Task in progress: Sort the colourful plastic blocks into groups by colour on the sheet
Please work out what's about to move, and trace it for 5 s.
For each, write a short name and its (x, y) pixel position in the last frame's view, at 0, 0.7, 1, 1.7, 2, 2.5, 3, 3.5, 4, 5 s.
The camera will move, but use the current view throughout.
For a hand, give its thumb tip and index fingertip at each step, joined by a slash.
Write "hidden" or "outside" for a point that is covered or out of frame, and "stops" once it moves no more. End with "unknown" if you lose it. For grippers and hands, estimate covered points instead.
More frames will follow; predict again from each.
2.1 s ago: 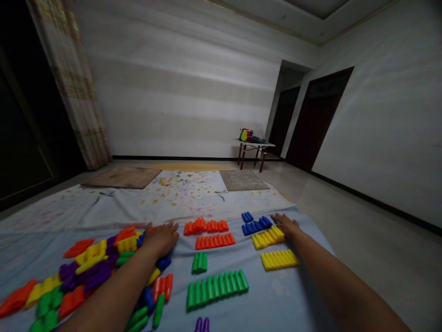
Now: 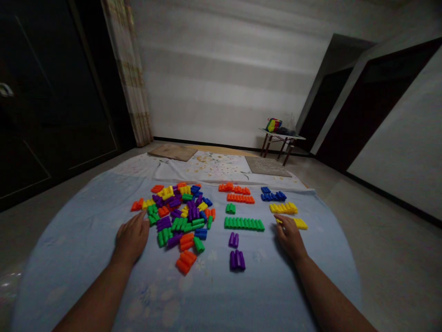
purple three-tube block: (193, 211) (193, 211) (193, 211) (193, 211) (193, 211) (190, 212) (249, 231) (255, 249) (251, 259) (252, 259)
left hand: (147, 221)/(147, 212) (142, 214)/(143, 213) (144, 209)/(146, 207) (149, 214)/(155, 211) (151, 214)/(156, 211) (151, 215)/(157, 211) (158, 213)/(162, 209) (214, 232)/(216, 229) (230, 274)/(233, 267) (179, 232)/(176, 236)
right hand: (279, 226)/(274, 217) (274, 223)/(268, 215) (264, 219)/(259, 213) (265, 225)/(261, 221) (251, 221)/(245, 216) (191, 219)/(186, 212) (245, 231)/(248, 223) (256, 258)/(252, 239) (251, 271)/(250, 247) (258, 251)/(254, 246)

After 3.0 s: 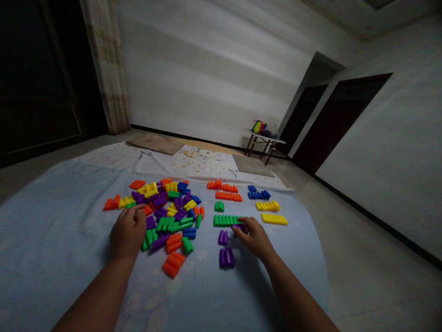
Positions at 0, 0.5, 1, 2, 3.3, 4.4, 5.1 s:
purple three-tube block: (238, 228) (243, 245) (239, 255) stops
purple two-tube block: (160, 243) (160, 243) (160, 243) (160, 242) (207, 253) (222, 234) (222, 235)
left hand: (141, 210)/(145, 206) (207, 230)/(208, 227) (220, 271)/(223, 264) (167, 231)/(163, 235) (212, 262)/(214, 243) (226, 243)/(228, 231) (177, 244)/(179, 235)
right hand: (235, 228)/(237, 221) (245, 254)/(241, 236) (240, 267)/(238, 244) (247, 247)/(243, 243) (251, 239)/(246, 240) (257, 233)/(252, 237) (257, 233)/(252, 238)

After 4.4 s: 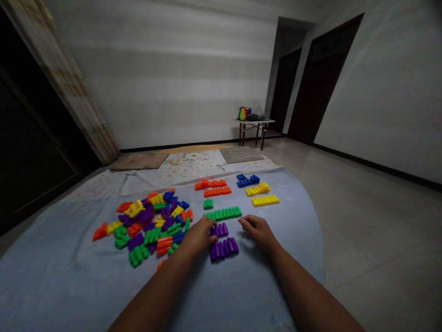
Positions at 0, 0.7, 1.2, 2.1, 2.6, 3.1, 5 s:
orange block: (164, 246) (164, 247) (190, 238) (199, 244) (209, 181) (207, 178) (215, 178)
left hand: (217, 239)/(218, 227) (165, 253)/(169, 244) (191, 244)/(190, 230) (197, 254)/(201, 241) (212, 186)/(209, 179) (217, 182)/(216, 179) (215, 182)/(216, 174)

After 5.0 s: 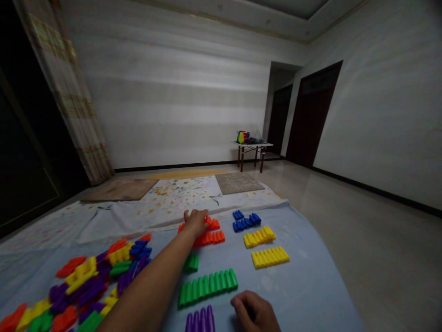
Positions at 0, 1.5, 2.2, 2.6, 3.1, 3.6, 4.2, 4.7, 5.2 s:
purple ridged block: (125, 286) (125, 286) (125, 286) (121, 290) (135, 319) (144, 313) outside outside outside
left hand: (207, 224)/(209, 213) (184, 221)/(181, 220) (125, 268)/(131, 266) (133, 266)/(139, 260) (141, 298)/(149, 288) (156, 309)/(141, 307) outside outside outside
right hand: (235, 298)/(234, 312) (234, 300)/(234, 314) (234, 309)/(234, 319) (235, 310)/(235, 320) (236, 308)/(236, 317) (236, 307)/(237, 315) (237, 306)/(237, 315) (237, 307)/(236, 313) (239, 309)/(238, 309)

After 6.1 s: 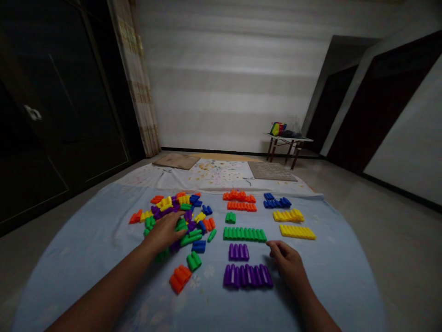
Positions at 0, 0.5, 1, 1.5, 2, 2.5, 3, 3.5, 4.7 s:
green three-tube block: (181, 224) (212, 240) (218, 236) (257, 229) stops
long narrow green block: (191, 237) (191, 237) (191, 237) (191, 237) (191, 237) (196, 233) (194, 232) (236, 222) (274, 232)
left hand: (185, 231)/(188, 215) (212, 248)/(219, 230) (216, 246)/(219, 227) (256, 235)/(259, 221) (253, 234)/(252, 219) (197, 234)/(199, 229) (197, 224)/(196, 223) (233, 222)/(229, 224) (239, 226)/(236, 222)
right hand: (270, 243)/(267, 248) (270, 243)/(266, 248) (271, 240)/(267, 246) (282, 235)/(275, 238) (281, 236)/(275, 239) (278, 239)/(273, 241) (277, 240)/(273, 242) (273, 242)/(268, 239) (281, 236)/(276, 239)

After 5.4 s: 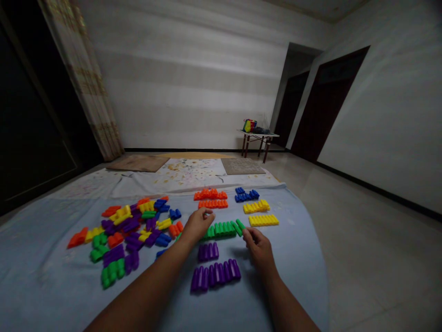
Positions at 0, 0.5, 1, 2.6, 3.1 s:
long narrow green block: (239, 227) (231, 232) (208, 229) stops
left hand: (216, 216)/(213, 215) (230, 229)/(226, 233) (211, 225)/(205, 227) unknown
right hand: (244, 231)/(241, 232) (237, 238)/(232, 233) (241, 234)/(237, 231) stops

